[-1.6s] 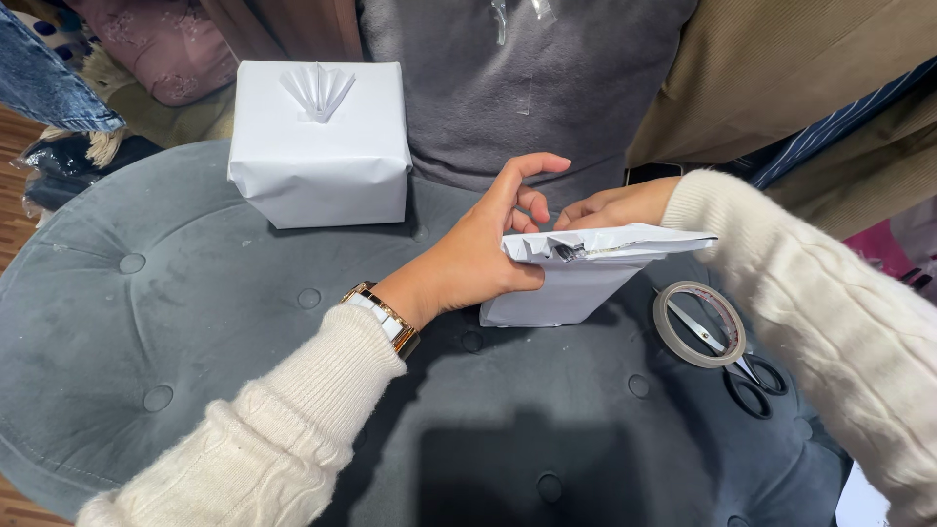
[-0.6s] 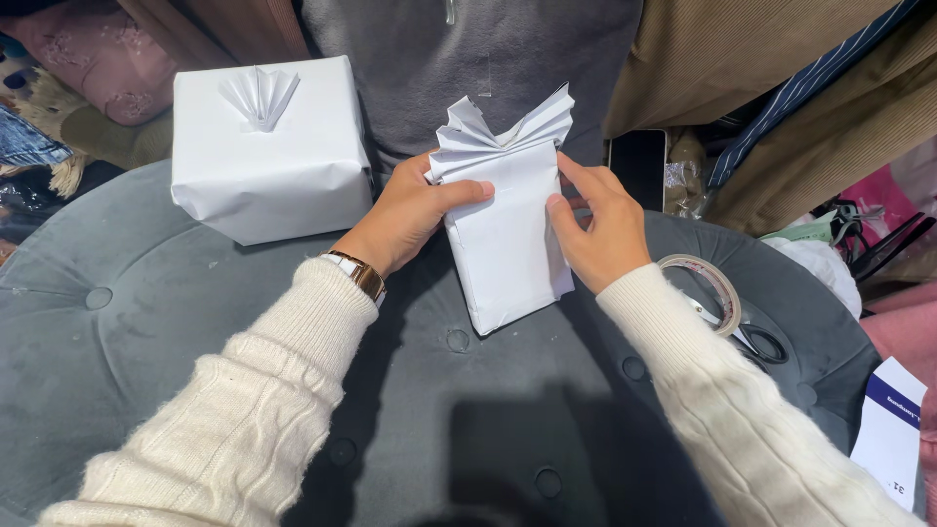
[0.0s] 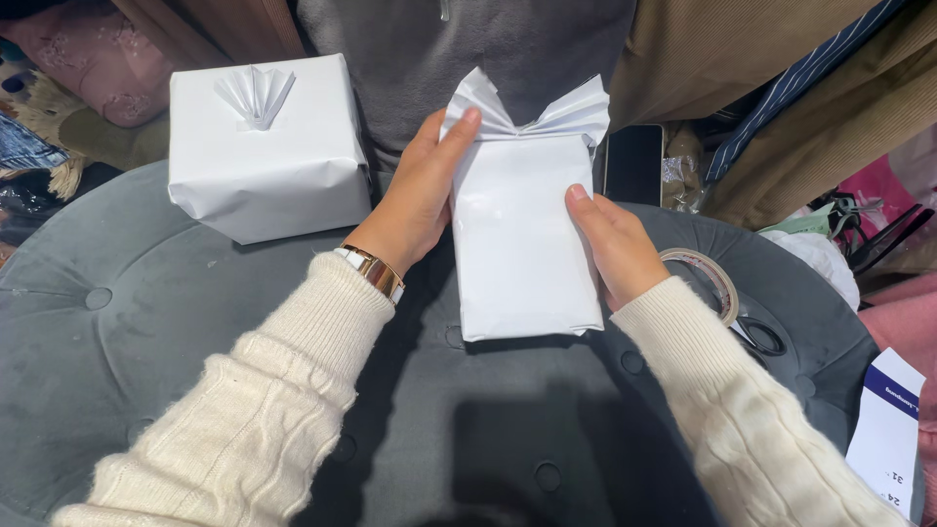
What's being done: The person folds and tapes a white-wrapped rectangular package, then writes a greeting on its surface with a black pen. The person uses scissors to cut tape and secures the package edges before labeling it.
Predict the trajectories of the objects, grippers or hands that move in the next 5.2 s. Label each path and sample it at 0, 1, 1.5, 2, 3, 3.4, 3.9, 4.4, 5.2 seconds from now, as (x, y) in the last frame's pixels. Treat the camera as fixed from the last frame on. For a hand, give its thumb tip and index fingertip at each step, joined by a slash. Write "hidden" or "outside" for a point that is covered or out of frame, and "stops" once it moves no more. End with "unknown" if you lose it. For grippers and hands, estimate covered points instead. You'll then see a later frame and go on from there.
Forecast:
flat white-wrapped package with pleated bow: (524, 220) (492, 334) (508, 308) (540, 174) (513, 269) (514, 272) (546, 275) stops
left hand: (470, 118)/(477, 115) (489, 226)/(493, 226) (488, 203)/(497, 199) (433, 120)/(446, 128) (487, 289)/(472, 237) (476, 307)/(452, 249) (453, 323)/(443, 264) (736, 150)/(801, 44) outside
right hand: (576, 188)/(560, 198) (550, 253)/(540, 249) (586, 196)/(583, 204) (584, 200)/(578, 194) (526, 299)/(563, 248) (558, 307)/(574, 259) outside/(935, 273) (914, 34)/(876, 35) outside

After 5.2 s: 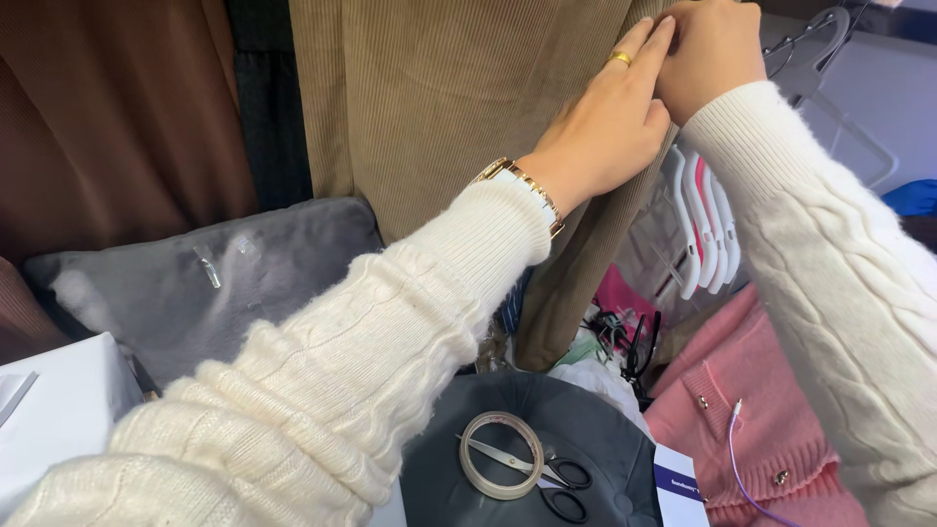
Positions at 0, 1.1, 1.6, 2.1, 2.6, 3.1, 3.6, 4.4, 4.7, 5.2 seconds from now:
Bonjour Moustache notebook: hidden hidden (674, 352) (645, 457) (697, 464) (644, 487) (634, 486) (625, 468) (599, 459) (621, 470)
left hand: (652, 107)/(661, 17) (680, 119)/(660, 70) (613, 343)/(623, 322) (606, 478)/(554, 404) (635, 431)/(595, 392) (581, 439)/(578, 409) (566, 400)/(551, 392) (555, 411)/(533, 365) (529, 395)/(512, 368) (556, 403)/(541, 365)

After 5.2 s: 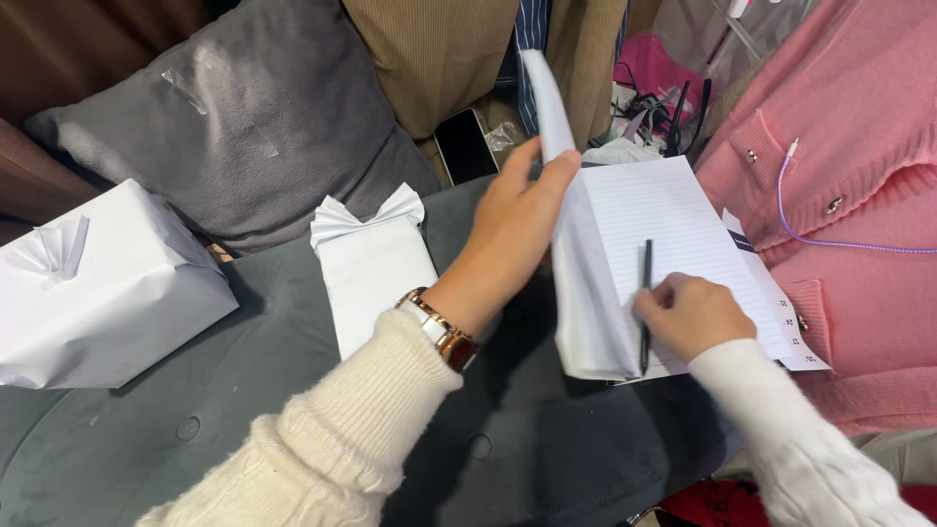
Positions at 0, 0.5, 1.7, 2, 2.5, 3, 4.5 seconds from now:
flat white-wrapped package with pleated bow: (376, 271) (376, 271) (374, 311) (351, 339) (287, 391) (313, 344) (348, 419)
Bonjour Moustache notebook: (637, 263) (670, 251) stops
black pen: (646, 307) (729, 191) (464, 312) (438, 343) (369, 394) (402, 317) hidden
left hand: (568, 168)/(553, 145) (336, 237)/(329, 198) (349, 333)/(332, 313) (317, 372)/(306, 342) (259, 428)/(248, 393) (297, 351)/(278, 322) (325, 365)/(326, 347)
right hand: (651, 293)/(672, 300) (746, 141)/(728, 169) (437, 297)/(426, 278) (417, 326)/(402, 313) (354, 372)/(334, 365) (383, 310)/(357, 288) (365, 268)/(355, 275)

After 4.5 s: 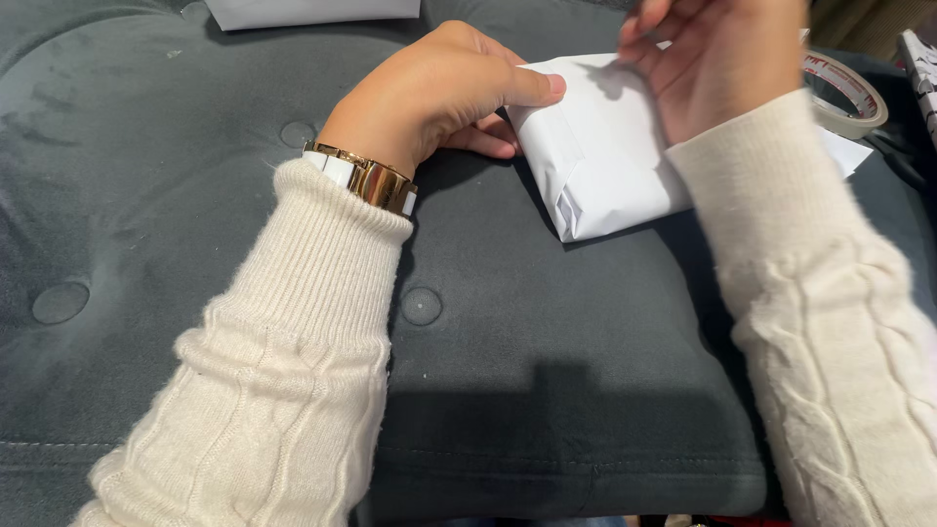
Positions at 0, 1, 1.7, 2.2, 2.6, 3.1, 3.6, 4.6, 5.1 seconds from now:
flat white-wrapped package with pleated bow: (612, 149) (617, 145) (605, 157) (597, 144) (605, 134) (633, 104) (613, 138) (576, 165) (569, 165)
black pen: hidden hidden (687, 9) (788, 6) (749, 5) hidden hidden (647, 25) (628, 27)
left hand: (554, 90)/(528, 91) (540, 85)/(542, 82) (536, 97)/(538, 100) (541, 86)/(537, 81) (541, 92)/(532, 79) (534, 76)/(531, 71) (513, 88)/(519, 83) (503, 114)/(504, 87) (499, 116)/(502, 94)
right hand: outside outside/(655, 19) (625, 5)/(614, 44) outside outside outside/(783, 9) outside/(779, 28) (587, 28)/(564, 62) (564, 40)/(548, 74)

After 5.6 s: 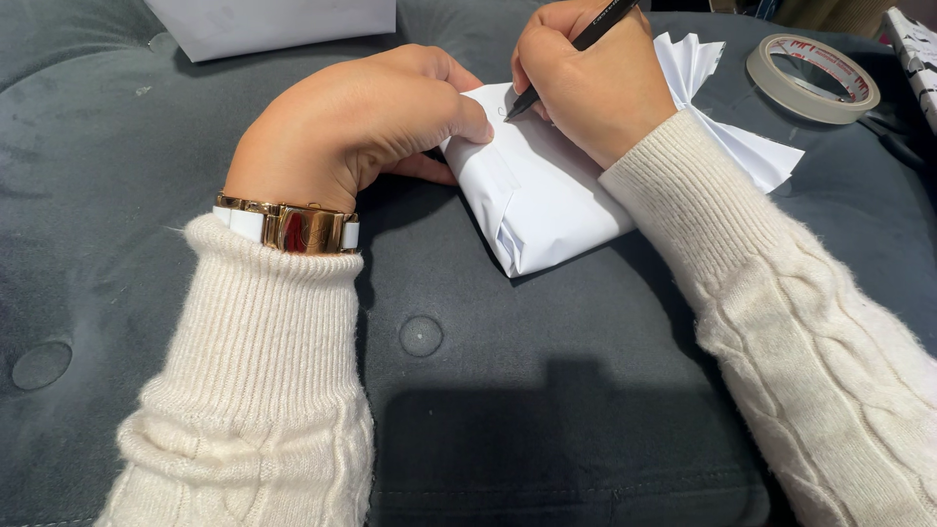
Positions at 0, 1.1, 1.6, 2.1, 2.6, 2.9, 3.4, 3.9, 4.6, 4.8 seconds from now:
black pen: (600, 25) (626, 28) (636, 23) (638, 23) (642, 23) (644, 18) (649, 16) (654, 13) (656, 21) (659, 21)
right hand: (536, 49)/(521, 89) (560, 47)/(541, 84) (563, 43)/(543, 78) (575, 39)/(554, 79) (578, 44)/(559, 77) (567, 42)/(552, 76) (566, 46)/(549, 81) (569, 46)/(552, 83) (583, 48)/(565, 85) (584, 41)/(567, 78)

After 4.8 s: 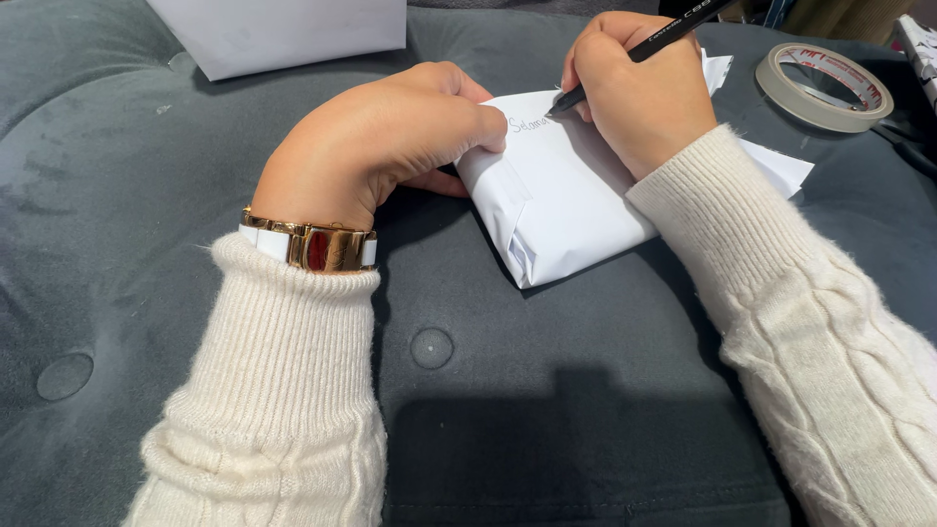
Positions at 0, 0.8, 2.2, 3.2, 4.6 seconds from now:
flat white-wrapped package with pleated bow: (577, 186) (586, 181) (587, 175) (585, 175) (587, 166)
black pen: (659, 40) (678, 41) (733, 30) (686, 38) (705, 33)
left hand: (490, 137)/(485, 115) (496, 131)/(491, 111) (489, 132)/(481, 103) (491, 129)/(484, 106) (495, 127)/(493, 92)
right hand: (586, 59)/(570, 93) (615, 57)/(593, 89) (657, 26)/(629, 63) (623, 55)/(603, 91) (651, 14)/(633, 72)

